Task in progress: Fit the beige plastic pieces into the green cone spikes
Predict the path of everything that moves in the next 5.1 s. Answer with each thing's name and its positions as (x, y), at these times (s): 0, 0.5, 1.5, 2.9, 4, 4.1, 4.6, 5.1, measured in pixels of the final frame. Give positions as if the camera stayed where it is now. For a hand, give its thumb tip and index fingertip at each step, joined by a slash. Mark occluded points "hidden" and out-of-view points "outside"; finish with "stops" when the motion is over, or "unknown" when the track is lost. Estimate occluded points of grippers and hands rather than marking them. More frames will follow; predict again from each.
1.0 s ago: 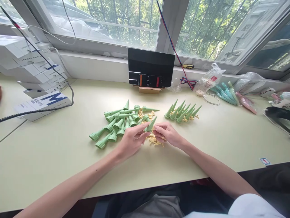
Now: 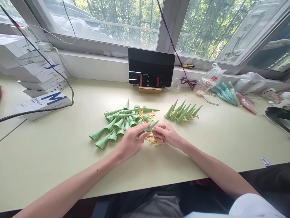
green plastic cone spike: (151, 127) (149, 123) (151, 125) (150, 126) (149, 124) (148, 123) (145, 127) (149, 126)
left hand: (149, 133)/(154, 124) (153, 133)/(154, 126) (152, 134)/(156, 124) (153, 135)/(158, 130) (151, 132)/(154, 128) (150, 131)/(151, 126) (149, 131)/(148, 125) (149, 133)/(149, 130)
right hand: (153, 127)/(157, 136) (156, 130)/(159, 137) (154, 132)/(160, 140) (154, 133)/(158, 143) (153, 127)/(155, 134) (157, 123)/(155, 129) (160, 123)/(159, 124) (161, 123)/(162, 125)

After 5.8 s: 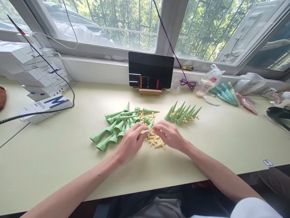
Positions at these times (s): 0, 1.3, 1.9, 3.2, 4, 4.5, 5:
green plastic cone spike: (151, 125) (150, 126) (150, 126) (148, 127) (146, 122) stops
beige plastic cross piece: (153, 129) (153, 131) (152, 133) hidden (165, 131) stops
left hand: (148, 132)/(150, 132) (148, 133)/(149, 138) (147, 132)/(150, 136) (148, 132)/(145, 131) (148, 128)/(142, 125) (149, 129)/(148, 124) (150, 131)/(147, 129)
right hand: (156, 131)/(153, 131) (153, 129)/(150, 133) (153, 132)/(153, 133) (156, 125)/(156, 127) (158, 127)/(155, 129) (157, 128)/(155, 132) (157, 129)/(155, 133)

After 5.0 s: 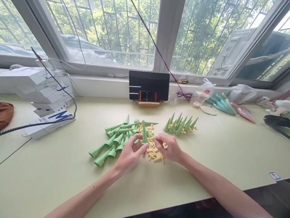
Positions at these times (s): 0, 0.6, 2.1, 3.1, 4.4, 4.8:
right hand: (156, 141)/(155, 145) (156, 141)/(154, 144) (157, 140)/(154, 143) (155, 141)/(151, 140) (156, 140)/(153, 140) (156, 140)/(155, 141)

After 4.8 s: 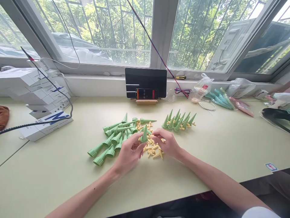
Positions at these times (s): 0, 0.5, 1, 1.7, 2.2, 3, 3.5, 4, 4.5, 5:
right hand: (153, 137)/(152, 139) (153, 137)/(155, 141) (154, 136)/(155, 142) (153, 139)/(151, 138) (154, 138)/(150, 138) (152, 138)/(153, 140) (154, 136)/(156, 144) (153, 138)/(150, 137) stops

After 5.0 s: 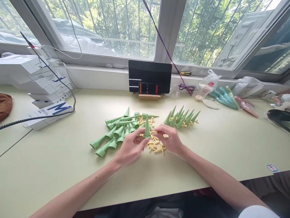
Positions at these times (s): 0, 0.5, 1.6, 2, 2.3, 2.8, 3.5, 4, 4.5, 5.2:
right hand: (155, 134)/(153, 134) (154, 134)/(157, 138) (154, 134)/(154, 134) (155, 133)/(158, 139) (156, 132)/(161, 141) (152, 138)/(156, 136) (152, 137)/(155, 136) (155, 135)/(156, 138) (156, 133)/(157, 137) (154, 136)/(154, 137)

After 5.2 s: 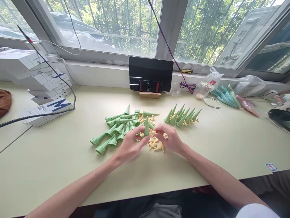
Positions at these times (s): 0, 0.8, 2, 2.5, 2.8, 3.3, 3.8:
beige plastic cross piece: (165, 136) (163, 137) (162, 138) (153, 135) stops
left hand: (150, 136)/(153, 132) (150, 138)/(151, 138) (150, 137)/(151, 138) (150, 138)/(151, 139) (151, 138)/(152, 138) (151, 137)/(154, 134) (151, 137)/(152, 138)
right hand: (154, 134)/(154, 135) (155, 135)/(159, 142) (154, 136)/(156, 142) (154, 136)/(159, 142) (154, 136)/(160, 143) (153, 137)/(156, 140) (154, 136)/(156, 141)

